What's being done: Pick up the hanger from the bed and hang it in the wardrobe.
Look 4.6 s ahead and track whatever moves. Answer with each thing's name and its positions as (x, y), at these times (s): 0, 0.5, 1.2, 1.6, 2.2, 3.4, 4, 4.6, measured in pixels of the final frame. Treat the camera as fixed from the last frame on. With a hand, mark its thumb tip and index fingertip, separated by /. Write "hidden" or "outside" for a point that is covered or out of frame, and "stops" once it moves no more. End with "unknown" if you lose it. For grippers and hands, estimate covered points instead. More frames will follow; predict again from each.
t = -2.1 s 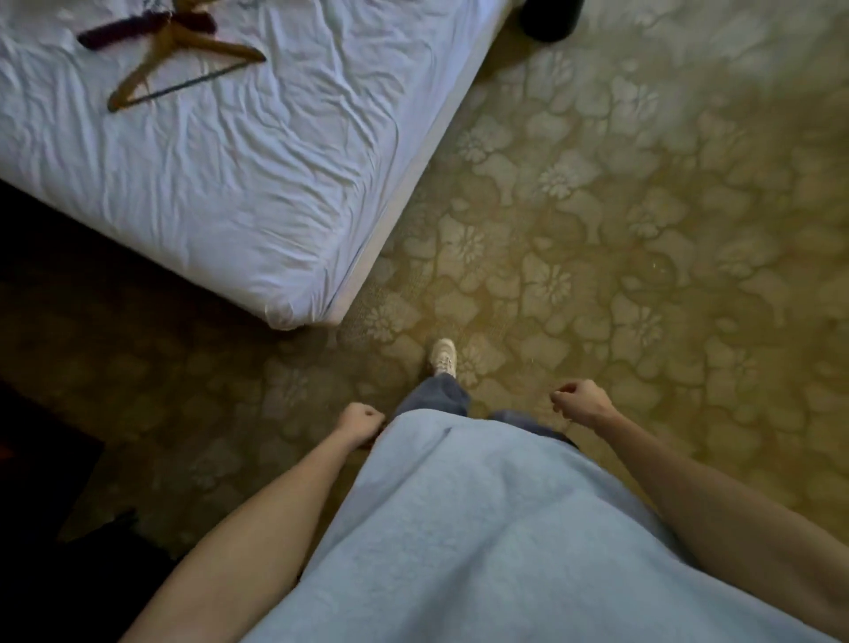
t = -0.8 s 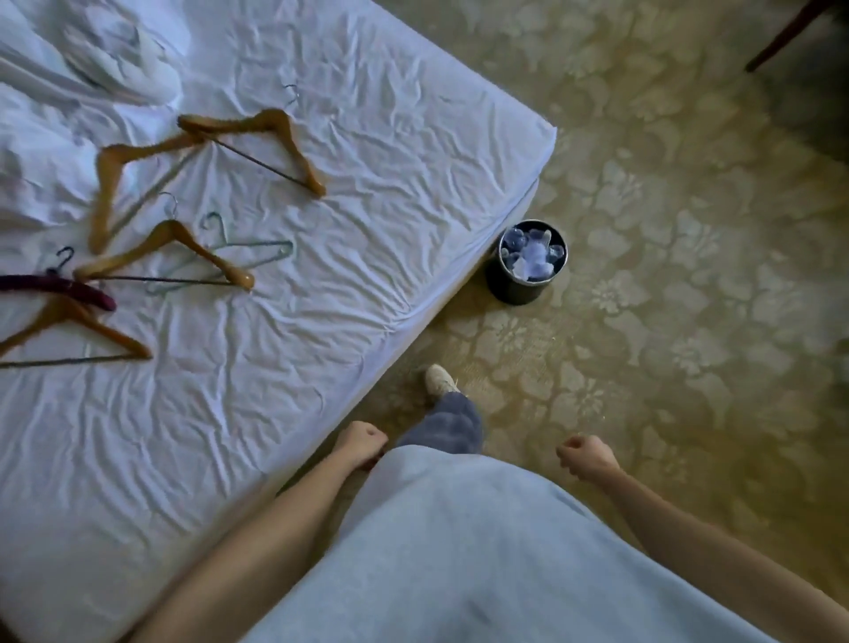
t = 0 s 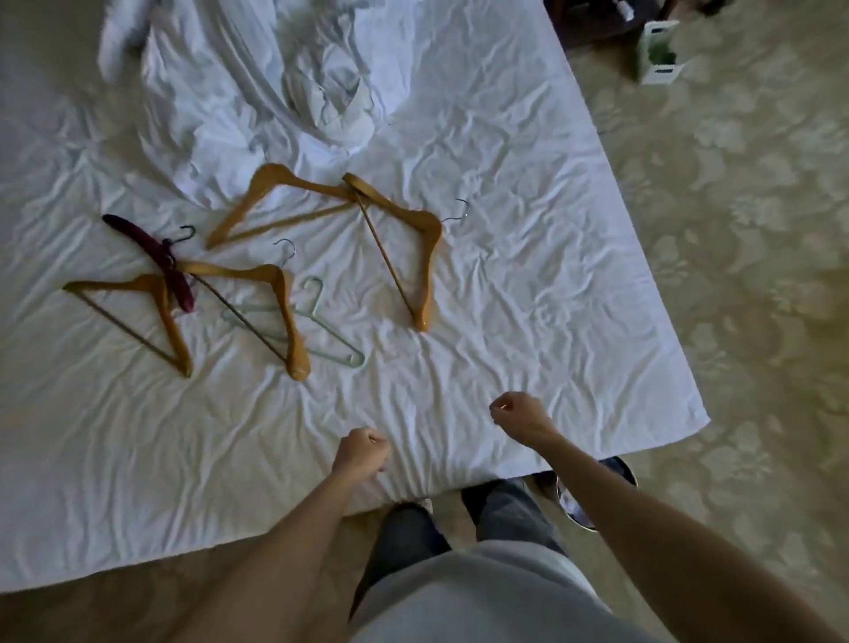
pale green plastic hanger: (302, 325) (302, 325) (346, 319) (364, 305) (256, 400) hidden hidden hidden
wide-shouldered wooden hanger: (414, 236) (414, 236) (429, 234) (425, 267) (300, 334) hidden hidden hidden
left hand: (379, 444)/(386, 451) (341, 324)/(332, 332) (363, 311)/(361, 313) (361, 281)/(366, 294) (231, 373)/(258, 397) unknown
right hand: (496, 412)/(493, 414) (426, 290)/(437, 286) (432, 276)/(434, 263) (434, 300)/(438, 300) (282, 351)/(319, 353) unknown

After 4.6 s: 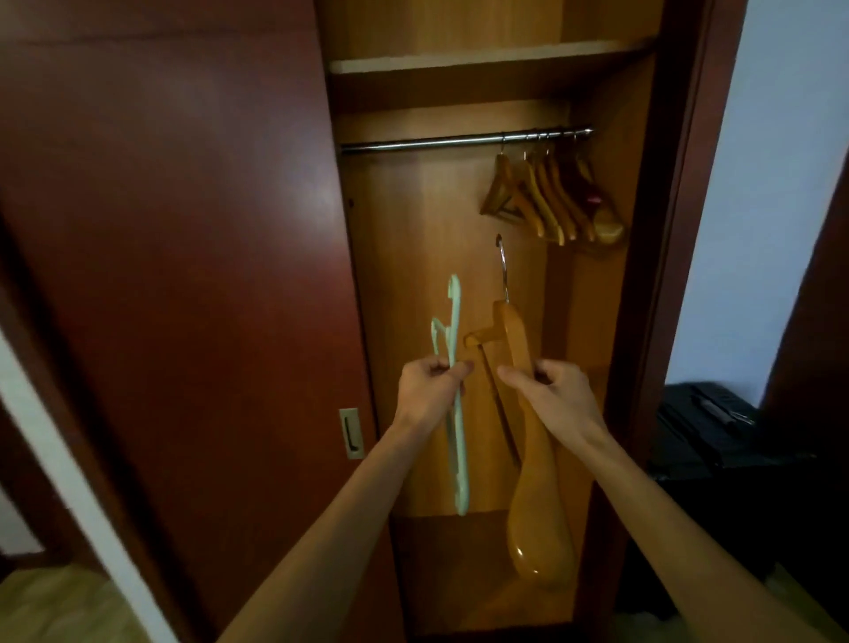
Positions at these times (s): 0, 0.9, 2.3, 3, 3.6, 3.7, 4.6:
pale green plastic hanger: (454, 391) (465, 199) (476, 193) hidden hidden hidden hidden
wide-shouldered wooden hanger: (521, 398) (489, 208) (493, 213) hidden hidden hidden hidden
left hand: (470, 363)/(464, 384) (468, 180)/(470, 194) (462, 180)/(472, 198) (487, 466)/(485, 467) (495, 563)/(489, 563) (515, 578)/(508, 576) outside
right hand: (498, 368)/(497, 371) (475, 182)/(478, 198) (494, 192)/(496, 196) (503, 454)/(500, 459) (534, 619)/(531, 635) outside outside

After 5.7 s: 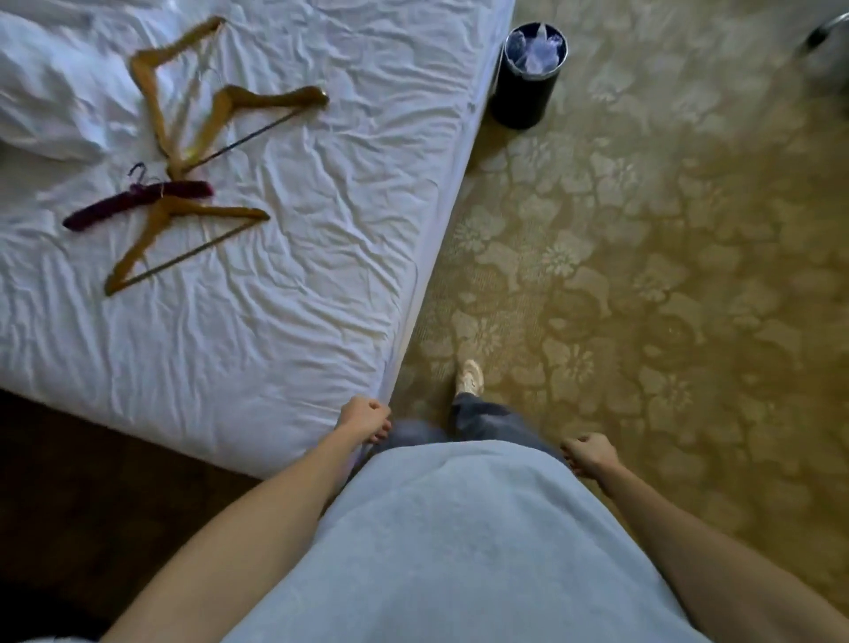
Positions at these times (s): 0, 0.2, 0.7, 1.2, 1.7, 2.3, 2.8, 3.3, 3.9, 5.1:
slim wooden hanger: (172, 221) (172, 221) (172, 221) (172, 221) (172, 221) (182, 217) (182, 151) (76, 36) (174, 439) hidden
wide-shouldered wooden hanger: (236, 111) (236, 111) (236, 111) (236, 111) (236, 111) (241, 109) (214, 40) outside outside hidden
left hand: (382, 414)/(388, 426) (360, 392)/(365, 401) (374, 275)/(383, 282) (346, 138)/(356, 140) (234, 148)/(232, 160) (219, 196)/(216, 215) (183, 125)/(194, 134) outside (20, 359)/(79, 334) unknown
right hand: (568, 452)/(565, 464) (521, 329)/(519, 341) (477, 194)/(482, 207) (445, 101)/(451, 109) (284, 75)/(284, 80) (273, 112)/(273, 110) (227, 41)/(219, 45) outside outside unknown

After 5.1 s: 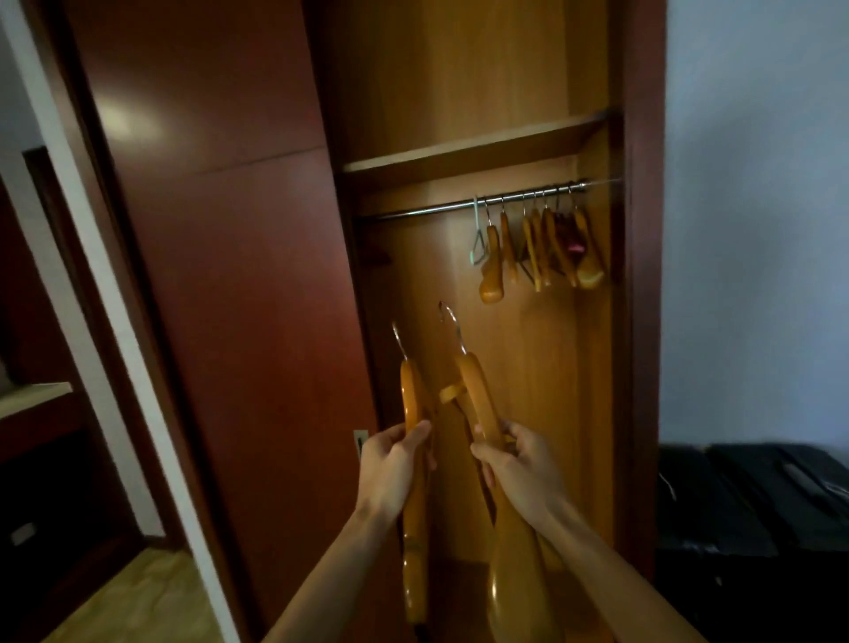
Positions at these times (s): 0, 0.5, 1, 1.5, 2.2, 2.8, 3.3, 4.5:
slim wooden hanger: (415, 457) (400, 316) (434, 256) (451, 259) (446, 265) hidden hidden hidden
wide-shouldered wooden hanger: (494, 451) (445, 323) (468, 261) (477, 267) (469, 278) (442, 298) hidden hidden
left hand: (425, 423)/(434, 455) (403, 295)/(409, 313) (432, 240)/(436, 249) (451, 243)/(455, 255) (432, 276)/(439, 277) (514, 476)/(513, 483) (529, 594)/(535, 595) outside
right hand: (471, 446)/(472, 431) (421, 306)/(419, 310) (442, 246)/(441, 253) (456, 249)/(453, 257) (461, 268)/(458, 274) (508, 479)/(511, 486) outside outside

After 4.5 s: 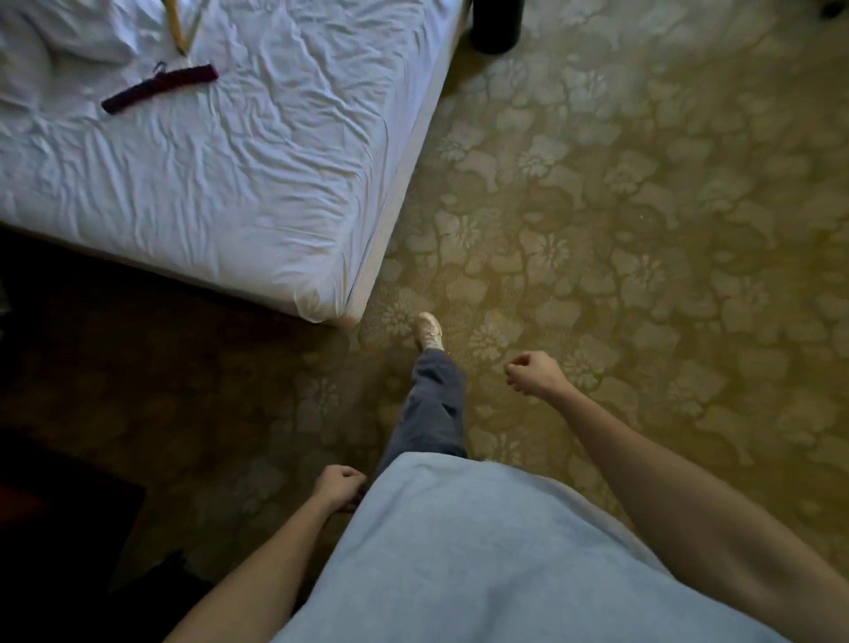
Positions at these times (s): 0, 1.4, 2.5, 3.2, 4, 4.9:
burgundy padded hanger: (161, 84) (161, 84) (161, 84) (162, 83) (194, 77) outside
slim wooden hanger: (178, 24) (178, 24) (178, 24) (178, 24) outside outside
left hand: (358, 484)/(366, 489) (359, 57)/(361, 51) outside (184, 47)/(171, 61) (197, 37)/(194, 58) outside
right hand: (511, 368)/(507, 378) outside/(444, 2) outside outside outside outside

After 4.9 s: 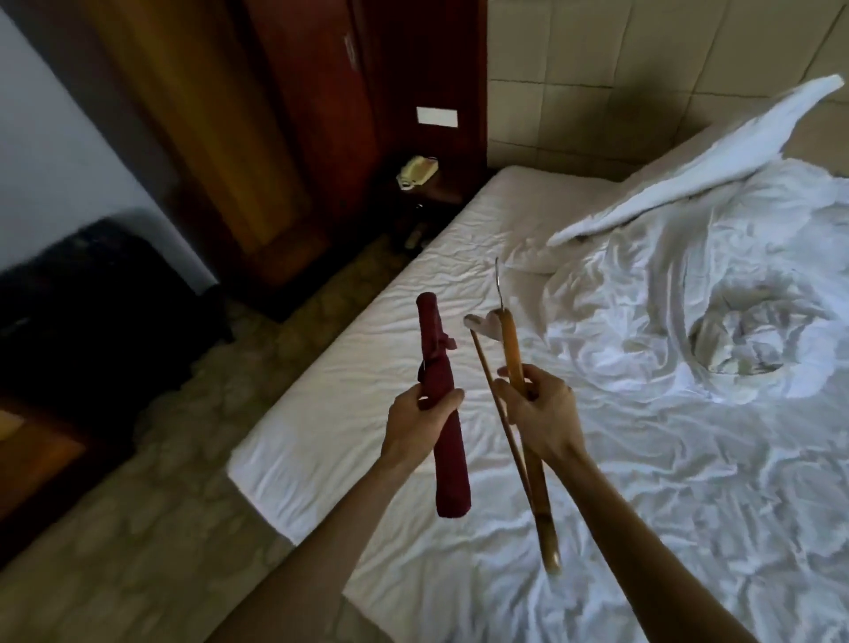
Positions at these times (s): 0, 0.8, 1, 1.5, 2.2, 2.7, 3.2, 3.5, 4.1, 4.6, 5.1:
burgundy padded hanger: (439, 384) outside outside outside outside outside outside outside outside outside outside
slim wooden hanger: (515, 391) outside outside outside outside outside outside outside outside outside outside
left hand: (464, 390)/(455, 394) outside outside outside outside outside outside outside outside outside outside
right hand: (500, 381)/(498, 380) outside outside outside outside outside outside outside outside outside outside

